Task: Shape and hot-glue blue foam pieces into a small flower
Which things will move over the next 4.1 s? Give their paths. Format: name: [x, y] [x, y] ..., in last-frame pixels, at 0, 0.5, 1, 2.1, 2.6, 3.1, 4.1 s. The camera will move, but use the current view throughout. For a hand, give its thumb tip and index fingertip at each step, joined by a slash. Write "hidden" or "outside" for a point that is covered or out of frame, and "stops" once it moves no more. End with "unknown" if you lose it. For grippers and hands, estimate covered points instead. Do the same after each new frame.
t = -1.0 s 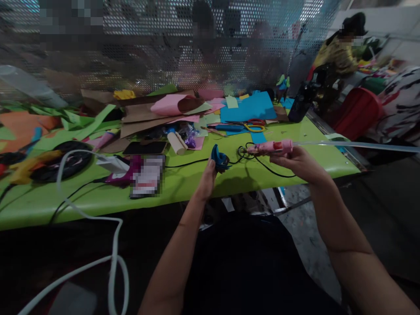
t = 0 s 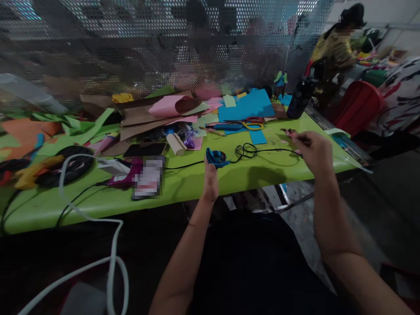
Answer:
blue foam flower: [216, 157] [218, 159] [217, 158] [218, 158] [220, 161] [222, 168] [227, 171]
right hand: [291, 140]/[292, 141] [237, 170]/[228, 165] [235, 173]/[224, 167] [231, 175]/[222, 169] [233, 168]/[228, 168] [230, 170]/[230, 170] [234, 164]/[236, 169]

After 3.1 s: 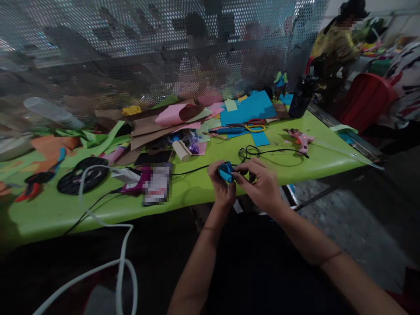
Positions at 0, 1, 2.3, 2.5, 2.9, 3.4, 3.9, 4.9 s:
blue foam flower: [226, 171] [230, 174] [230, 178] stops
left hand: [233, 182]/[223, 165] [238, 186]/[226, 167] [236, 190]/[226, 168] [236, 192]/[226, 169] [237, 192]/[226, 169] [236, 193]/[224, 169] [235, 194]/[224, 171] [232, 194]/[223, 171]

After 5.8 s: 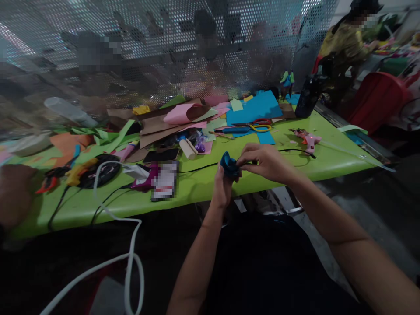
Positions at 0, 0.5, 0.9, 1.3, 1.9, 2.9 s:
blue foam flower: [229, 164] [230, 164] [231, 164] [234, 167] [236, 167] [243, 158]
left hand: [221, 164]/[232, 164] [222, 159]/[235, 166] [222, 159]/[237, 165] [226, 161]/[238, 167] [229, 160]/[241, 169] [246, 170]/[241, 157]
right hand: [241, 167]/[236, 168] [242, 166]/[236, 166] [244, 166]/[240, 167] [243, 165]/[238, 164] [243, 169]/[241, 171] [247, 164]/[245, 166]

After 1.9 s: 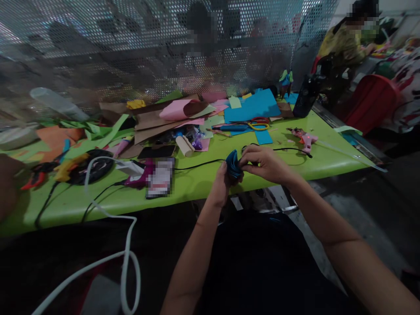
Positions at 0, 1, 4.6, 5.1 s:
blue foam flower: [234, 164] [241, 156] [241, 160] [241, 160]
left hand: [226, 158]/[238, 167] [243, 168]/[238, 155] unknown

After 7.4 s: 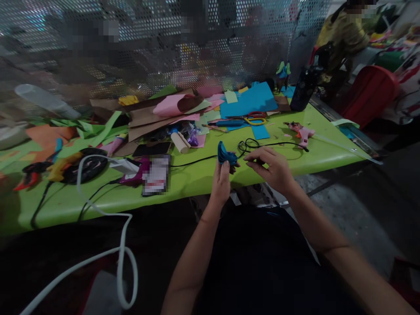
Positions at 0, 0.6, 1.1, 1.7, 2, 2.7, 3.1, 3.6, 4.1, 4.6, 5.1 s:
blue foam flower: [226, 157] [227, 157] [228, 157] [228, 156] [227, 156] [229, 157] [229, 157] [230, 157] [229, 156] [230, 156] [221, 144]
left hand: [227, 159]/[234, 157] [228, 160]/[233, 155] [227, 160]/[234, 156] [227, 159]/[233, 154] [227, 158]/[234, 154] [228, 160]/[233, 153] [228, 161]/[233, 154] [229, 161]/[234, 154] [229, 160]/[234, 154] [229, 160]/[235, 154] [221, 146]/[229, 144]
right hand: [248, 161]/[244, 161] [244, 163]/[239, 163] [246, 161]/[240, 160] [246, 162]/[238, 162] [246, 161]/[239, 162] [247, 160]/[240, 162] [246, 162]/[239, 162] [248, 162]/[239, 163] [247, 165]/[237, 165] [249, 162]/[239, 163] [241, 150]/[232, 149]

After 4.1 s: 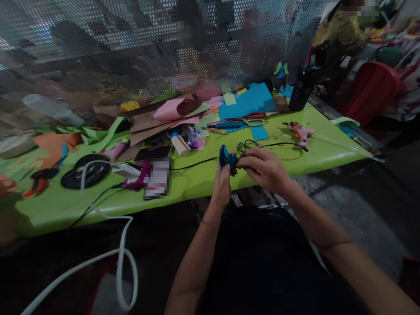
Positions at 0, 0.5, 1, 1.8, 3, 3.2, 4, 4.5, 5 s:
blue foam flower: [228, 158] [229, 158] [220, 147] [215, 129] [218, 133] stops
left hand: [227, 162]/[233, 155] [228, 162]/[234, 155] [219, 148]/[228, 145] [215, 133]/[223, 134] [218, 136]/[225, 136] stops
right hand: [246, 166]/[236, 166] [248, 163]/[238, 165] [239, 152]/[231, 151] [234, 138]/[223, 131] [234, 140]/[223, 133] [234, 141]/[223, 133] [235, 143]/[224, 137] [235, 143]/[225, 139] [235, 139]/[225, 135]

